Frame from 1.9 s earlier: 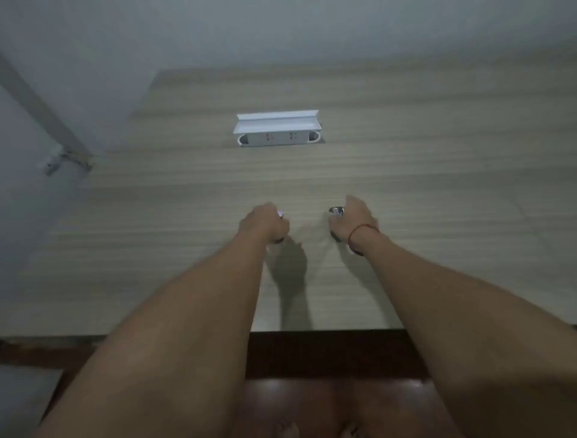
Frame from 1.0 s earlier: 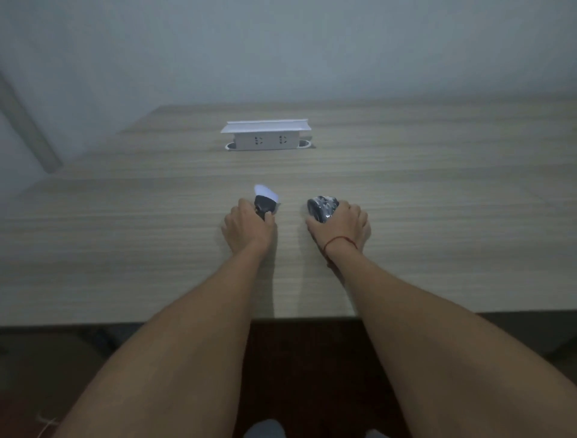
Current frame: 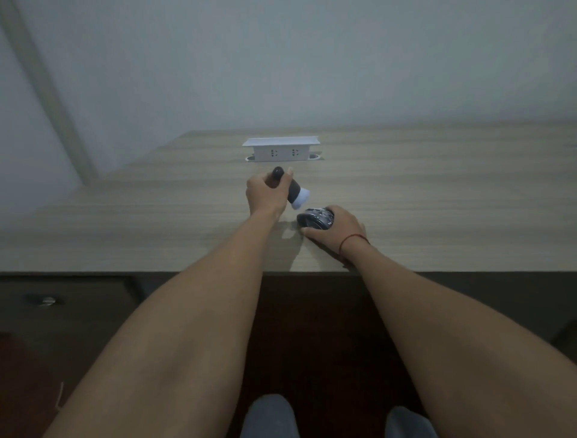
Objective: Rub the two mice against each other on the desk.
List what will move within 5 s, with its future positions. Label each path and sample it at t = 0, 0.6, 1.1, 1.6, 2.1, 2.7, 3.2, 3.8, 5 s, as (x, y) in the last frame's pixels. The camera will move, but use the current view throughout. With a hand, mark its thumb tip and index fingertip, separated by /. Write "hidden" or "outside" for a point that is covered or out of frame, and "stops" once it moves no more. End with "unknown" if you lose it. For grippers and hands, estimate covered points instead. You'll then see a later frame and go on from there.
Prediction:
black brush with white bristles: (291, 188) (295, 197) (297, 206) (301, 200) (297, 204) (298, 202) (304, 215) (295, 212) (299, 200)
left hand: (290, 168)/(282, 177) (296, 179)/(287, 190) (301, 188)/(291, 195) (303, 183)/(294, 194) (301, 190)/(294, 198) (299, 190)/(292, 194) (300, 200)/(293, 207) (292, 197)/(287, 204) (299, 184)/(291, 188)
right hand: (298, 229)/(319, 218) (299, 228)/(320, 214) (308, 229)/(321, 217) (305, 229)/(321, 218) (306, 227)/(321, 216) (306, 226)/(321, 220) (320, 209)/(327, 212) (317, 212)/(321, 217) (302, 231)/(319, 213)

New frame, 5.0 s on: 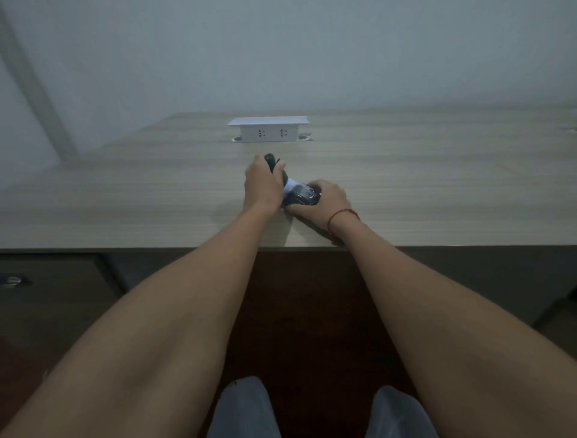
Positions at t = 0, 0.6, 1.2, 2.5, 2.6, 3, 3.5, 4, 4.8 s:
black brush with white bristles: (282, 175) (272, 175) (275, 175) (279, 178) (277, 179) (276, 180) (278, 174) (274, 184) (272, 175)
left hand: (281, 157)/(273, 162) (270, 159)/(264, 162) (276, 160)/(269, 161) (280, 161)/(271, 166) (276, 160)/(269, 166) (271, 159)/(263, 166) (275, 158)/(267, 164) (276, 168)/(267, 173) (270, 157)/(264, 163)
right hand: (285, 208)/(303, 190) (293, 211)/(311, 178) (295, 210)/(308, 178) (278, 204)/(312, 191) (280, 205)/(311, 192) (283, 206)/(306, 192) (282, 206)/(304, 193) (283, 205)/(307, 192) (282, 202)/(308, 188)

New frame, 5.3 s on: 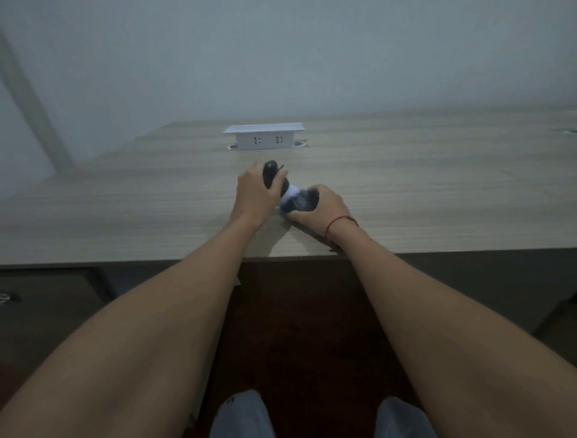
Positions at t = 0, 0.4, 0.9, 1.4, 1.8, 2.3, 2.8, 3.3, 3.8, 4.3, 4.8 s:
black brush with white bristles: (282, 183) (280, 177) (279, 179) (275, 177) (279, 193) (280, 202) (282, 194) (278, 186) (272, 191) (268, 190) (283, 184)
left hand: (281, 167)/(274, 171) (278, 161)/(273, 169) (284, 166)/(273, 168) (274, 163)/(268, 171) (276, 172)/(273, 184) (280, 182)/(277, 193) (281, 176)/(276, 189) (276, 170)/(271, 182) (273, 176)/(267, 188) (268, 173)/(260, 181) (282, 164)/(275, 174)
right hand: (287, 215)/(306, 193) (287, 215)/(301, 197) (288, 215)/(305, 196) (288, 213)/(306, 194) (298, 193)/(308, 189) (302, 192)/(313, 190) (302, 192)/(308, 197) (301, 198)/(307, 194) (281, 204)/(304, 197) (293, 213)/(305, 193) (301, 211)/(302, 191)

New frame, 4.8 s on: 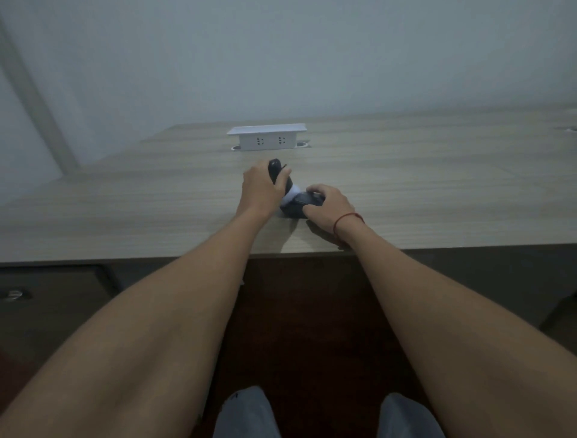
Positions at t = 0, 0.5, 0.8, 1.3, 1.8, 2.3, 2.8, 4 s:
black brush with white bristles: (286, 182) (268, 189) (272, 186) (276, 179) (295, 179) (283, 187) (295, 177) (281, 191)
left hand: (286, 163)/(278, 172) (268, 172)/(260, 179) (272, 171)/(267, 178) (272, 160)/(267, 171) (295, 161)/(286, 170) (287, 173)/(279, 177) (296, 162)/(286, 166) (282, 174)/(276, 187)
right hand: (304, 209)/(305, 189) (315, 208)/(317, 185) (303, 188)/(323, 194) (289, 204)/(313, 193) (291, 206)/(310, 191) (289, 204)/(313, 186) (290, 203)/(309, 199) (312, 190)/(309, 202)

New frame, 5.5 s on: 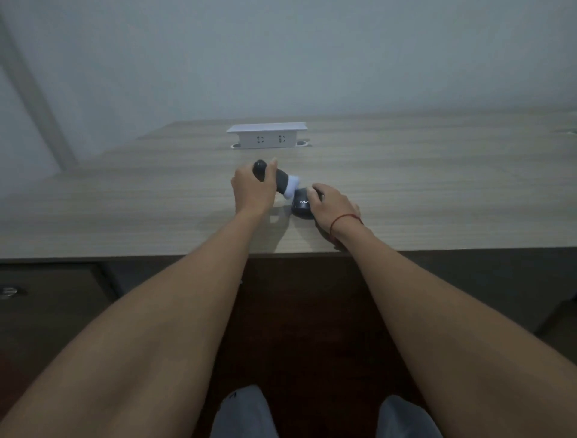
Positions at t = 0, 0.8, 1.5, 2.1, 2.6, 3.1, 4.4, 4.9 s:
black brush with white bristles: (279, 180) (288, 183) (299, 173) (289, 176) (291, 179) (297, 178) (286, 191) (290, 198)
left hand: (274, 162)/(271, 179) (286, 167)/(279, 177) (299, 155)/(290, 164) (287, 159)/(280, 171) (294, 161)/(284, 169) (297, 159)/(291, 171) (285, 177)/(279, 186) (288, 184)/(282, 195)
right hand: (313, 188)/(308, 198) (294, 206)/(312, 200) (287, 206)/(313, 204) (289, 208)/(310, 196) (291, 212)/(328, 178) (287, 211)/(322, 179) (310, 189)/(316, 203) (321, 186)/(320, 196)

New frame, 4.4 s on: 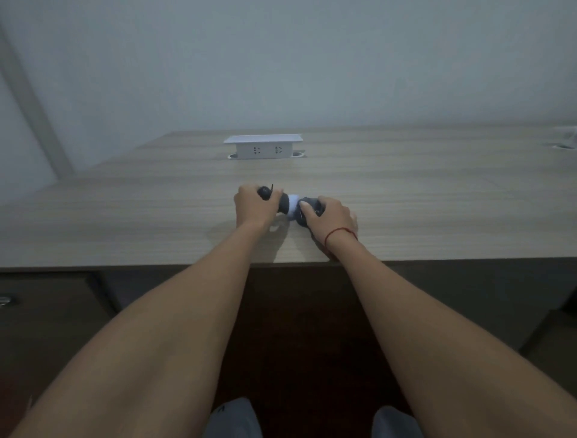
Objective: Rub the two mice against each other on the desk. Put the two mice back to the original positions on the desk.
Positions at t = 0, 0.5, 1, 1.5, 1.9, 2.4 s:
black brush with white bristles: (281, 202) (285, 208) (292, 197) (287, 205) (278, 213) (273, 204)
left hand: (280, 188)/(274, 197) (283, 196)/(277, 206) (288, 185)/(283, 195) (286, 194)/(278, 204) (272, 203)/(248, 216) (278, 206)/(276, 207)
right hand: (305, 201)/(310, 213) (315, 197)/(314, 207) (316, 196)/(315, 204) (318, 197)/(317, 204) (320, 197)/(318, 208) (309, 203)/(315, 193)

